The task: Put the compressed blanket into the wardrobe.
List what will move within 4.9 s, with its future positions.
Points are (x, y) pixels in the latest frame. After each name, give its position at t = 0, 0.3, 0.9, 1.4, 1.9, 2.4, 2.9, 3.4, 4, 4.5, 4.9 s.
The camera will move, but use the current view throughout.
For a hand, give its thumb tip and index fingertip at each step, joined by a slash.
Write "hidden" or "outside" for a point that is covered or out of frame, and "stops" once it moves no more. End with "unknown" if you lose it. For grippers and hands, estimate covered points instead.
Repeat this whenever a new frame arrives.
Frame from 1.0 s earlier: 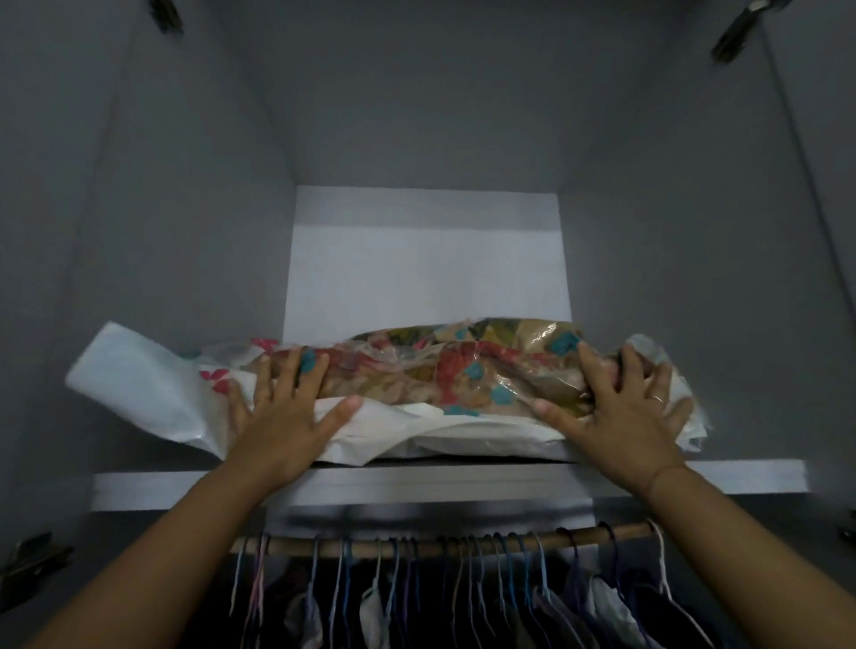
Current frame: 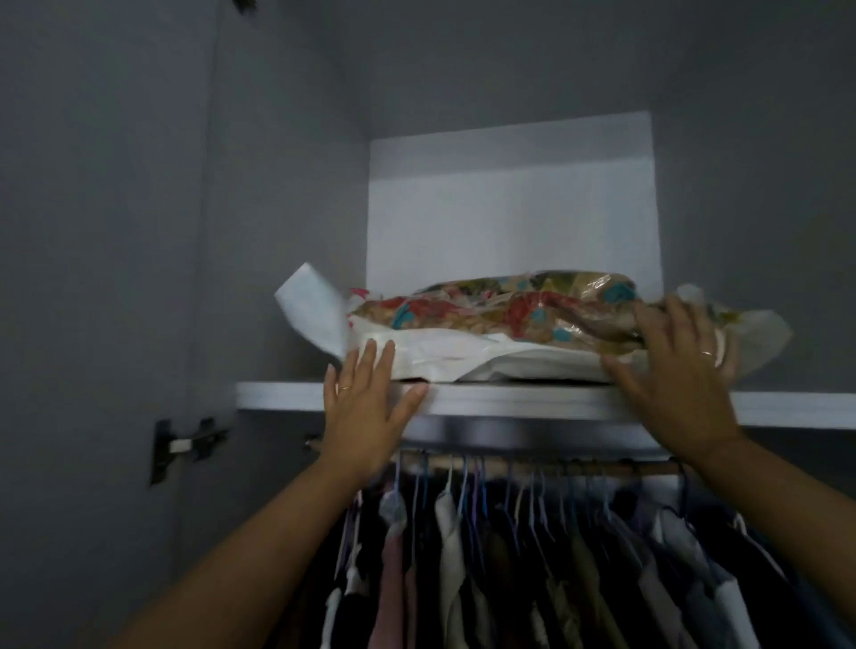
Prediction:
compressed floral blanket in plastic bag: (515, 328) (535, 347) (535, 347) (535, 347) (535, 347) (535, 347) (535, 347) (535, 347) (535, 347) (535, 347) hidden
white wardrobe door with flower design: (94, 321) (94, 321) (94, 321) outside outside outside outside (326, 645) (333, 645) stops
left hand: (420, 387)/(389, 337) (331, 469)/(290, 410) unknown
right hand: (607, 356)/(635, 309) (611, 459)/(645, 380) unknown

